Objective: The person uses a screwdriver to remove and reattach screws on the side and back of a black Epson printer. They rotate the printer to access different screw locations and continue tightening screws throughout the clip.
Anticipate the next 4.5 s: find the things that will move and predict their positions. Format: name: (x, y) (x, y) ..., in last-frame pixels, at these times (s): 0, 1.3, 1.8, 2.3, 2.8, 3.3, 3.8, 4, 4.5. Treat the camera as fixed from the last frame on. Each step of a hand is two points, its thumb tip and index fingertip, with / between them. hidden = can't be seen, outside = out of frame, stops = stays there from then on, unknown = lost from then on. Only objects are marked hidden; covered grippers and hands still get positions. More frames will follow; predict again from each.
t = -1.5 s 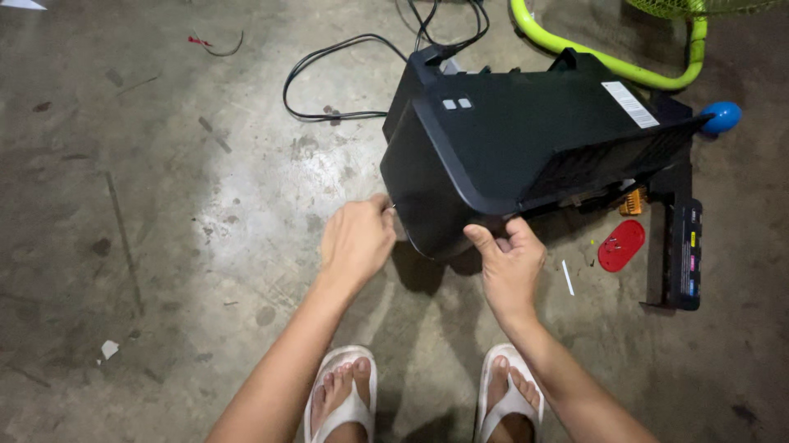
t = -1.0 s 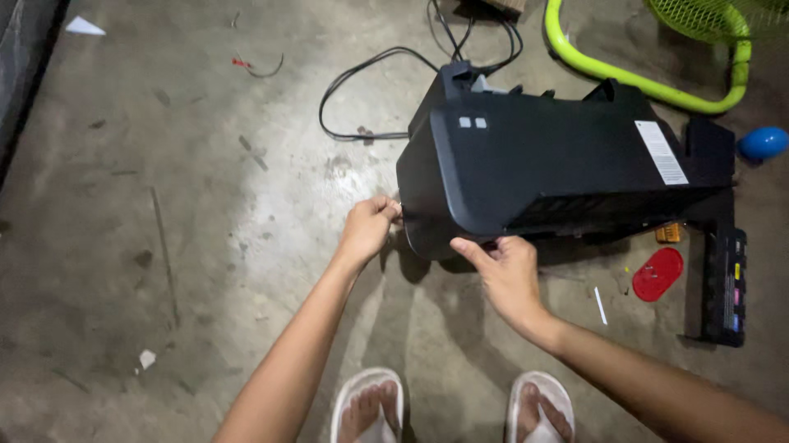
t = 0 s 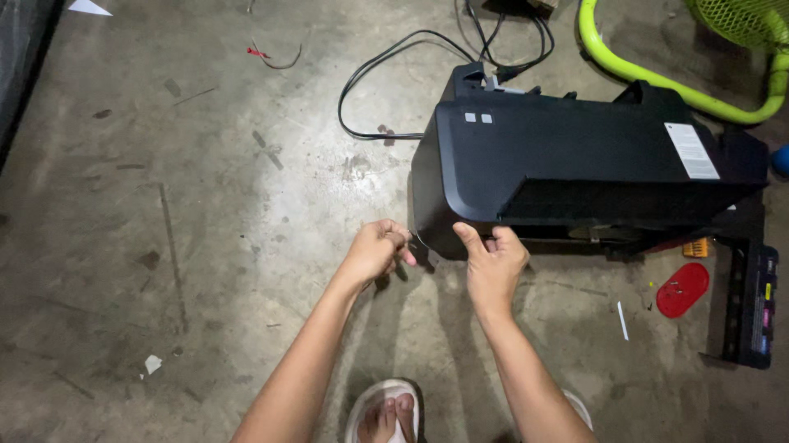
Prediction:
black Epson printer: (579, 166) (576, 175) (571, 182) (566, 182) (564, 189) (573, 181) stops
right hand: (459, 223)/(477, 247) (448, 234)/(465, 253) (451, 249)/(475, 273) (479, 242)/(465, 253) (474, 245)/(462, 255) (474, 247)/(460, 250) (472, 268)/(479, 259) (461, 272)/(468, 267) (437, 257)/(428, 260)

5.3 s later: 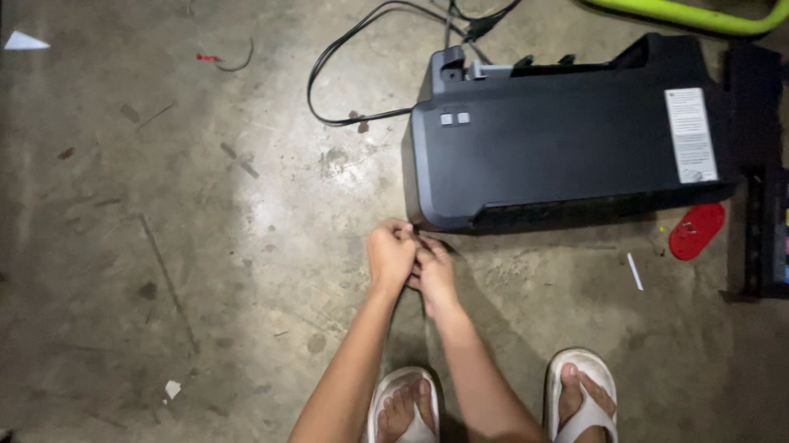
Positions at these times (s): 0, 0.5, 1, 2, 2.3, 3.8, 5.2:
black Epson printer: (565, 140) (565, 140) (561, 146) (578, 164) (581, 157) (591, 163) (592, 166)
orange and black screwdriver: (402, 256) (408, 265) (420, 270) (440, 320) (443, 316) (493, 115) (490, 110)
left hand: (406, 229)/(407, 229) (397, 206)/(392, 195) (403, 199)/(409, 198) (437, 247)/(436, 235) (437, 246)/(435, 234) (424, 137)/(409, 141) (459, 124)/(450, 108)
right hand: (417, 246)/(413, 239) (409, 239)/(411, 240) (419, 246)/(417, 252) (461, 282)/(448, 286) (457, 278)/(444, 283) (472, 142)/(489, 126) (461, 127)/(490, 116)

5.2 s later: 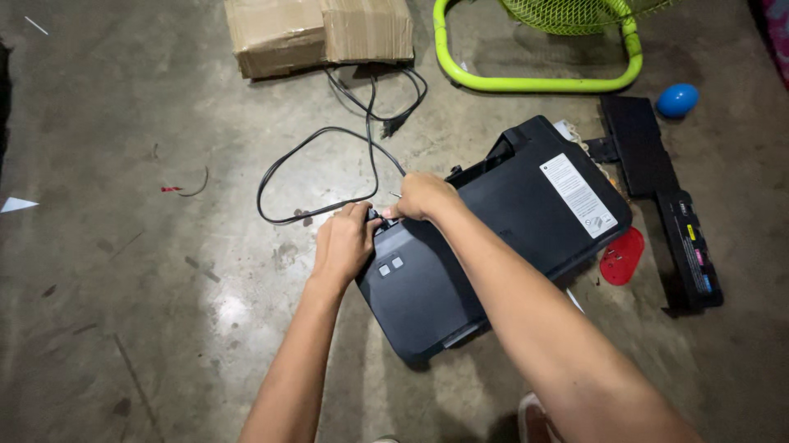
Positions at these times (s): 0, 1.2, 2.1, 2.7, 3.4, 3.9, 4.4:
black Epson printer: (491, 240) (454, 251) (467, 222) (488, 217) (547, 214) (563, 215) (555, 186)
orange and black screwdriver: (409, 199) (516, 283) (556, 325) (586, 356) (533, 373) (578, 353) (561, 333)
left hand: (379, 220)/(370, 208) (367, 269)/(359, 256) (434, 331)/(414, 311) (449, 336)/(433, 308) (479, 261)/(451, 259) (475, 236)/(450, 253) (432, 189)/(423, 213)
right hand: (386, 219)/(412, 203) (515, 271)/(503, 274) (501, 199)/(492, 207) (578, 338)/(582, 334) (552, 332)/(549, 326) (599, 296)/(588, 306) (578, 258)/(577, 266)

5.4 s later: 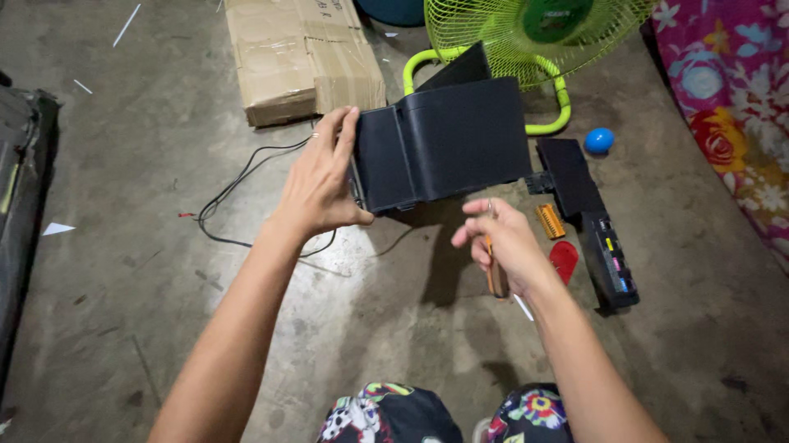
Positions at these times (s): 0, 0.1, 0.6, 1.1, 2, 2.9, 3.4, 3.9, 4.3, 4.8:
black Epson printer: (438, 141) (436, 140) (447, 146) (461, 142) (456, 131) (449, 132) (436, 134) (436, 131) (432, 134) (422, 137)
orange and black screwdriver: (494, 261) (507, 265) (544, 178) (525, 216) (529, 210) (521, 208) (526, 207) (524, 206) (519, 203) (515, 209)
left hand: (368, 218)/(353, 108) (367, 217)/(353, 106) (420, 219)/(382, 86) (431, 199)/(409, 75) (478, 195)/(468, 66) (479, 194)/(465, 69) (385, 174)/(344, 146) (359, 190)/(353, 189) (358, 190)/(353, 189) (355, 197)/(358, 188)
right hand: (472, 222)/(469, 210) (479, 222)/(476, 215) (509, 165)/(533, 133) (543, 163)/(518, 170) (535, 155)/(526, 169) (514, 148)/(511, 161) (512, 148)/(522, 167) (509, 137)/(515, 163) (509, 136)/(511, 158) (505, 140)/(506, 161)

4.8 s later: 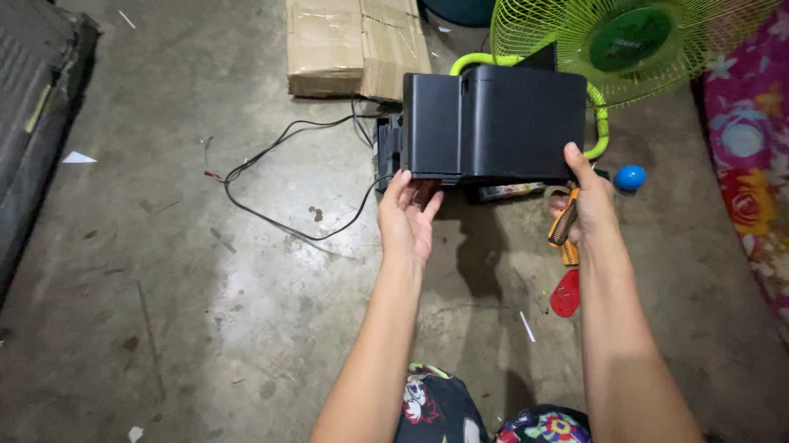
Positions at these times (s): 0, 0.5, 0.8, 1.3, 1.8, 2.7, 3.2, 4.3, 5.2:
orange and black screwdriver: (566, 218) (572, 223) (567, 330) (571, 248) (561, 198) (567, 180) (562, 197) (572, 189) (493, 229)
left hand: (407, 176)/(408, 168) (437, 167)/(405, 175) (441, 168)/(407, 166) (443, 168)/(412, 171) (443, 168)/(413, 171) (456, 165)/(418, 155) (452, 159)/(409, 160) (452, 160)/(412, 157) (457, 165)/(418, 161)
right hand: (572, 145)/(565, 168) (576, 142)/(581, 160) (574, 273)/(552, 286) (558, 252)/(562, 221) (555, 204)/(548, 172) (571, 176)/(539, 165) (544, 189)/(534, 164) (565, 194)/(546, 177) (482, 216)/(473, 210)

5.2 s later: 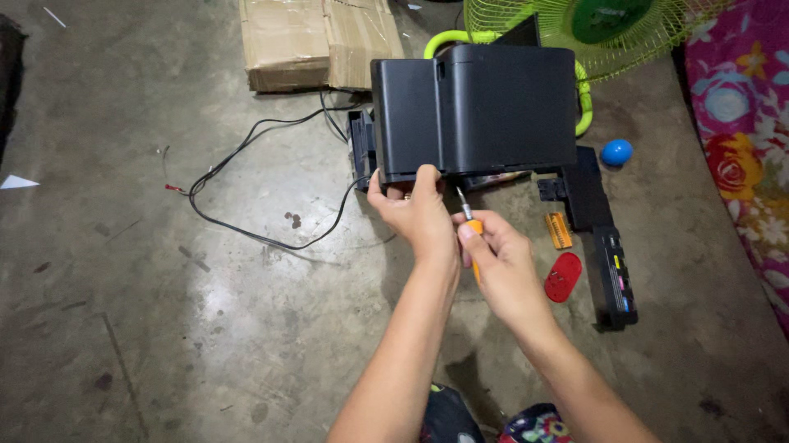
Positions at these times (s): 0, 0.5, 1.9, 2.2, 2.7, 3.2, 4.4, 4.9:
orange and black screwdriver: (475, 237) (470, 243) (433, 186) (469, 228) (480, 241) (496, 239) (523, 211) (553, 199)
left hand: (430, 168)/(387, 164) (432, 169)/(390, 168) (416, 175)/(389, 171) (427, 169)/(388, 168) (427, 169)/(389, 168) (426, 168)/(387, 169) (416, 168)/(377, 166) (424, 169)/(383, 165)
right hand: (461, 225)/(451, 217) (478, 210)/(441, 206) (469, 167)/(447, 171) (485, 189)/(454, 184) (491, 202)/(454, 198) (506, 199)/(468, 192) (517, 204)/(499, 189) (539, 202)/(548, 183)

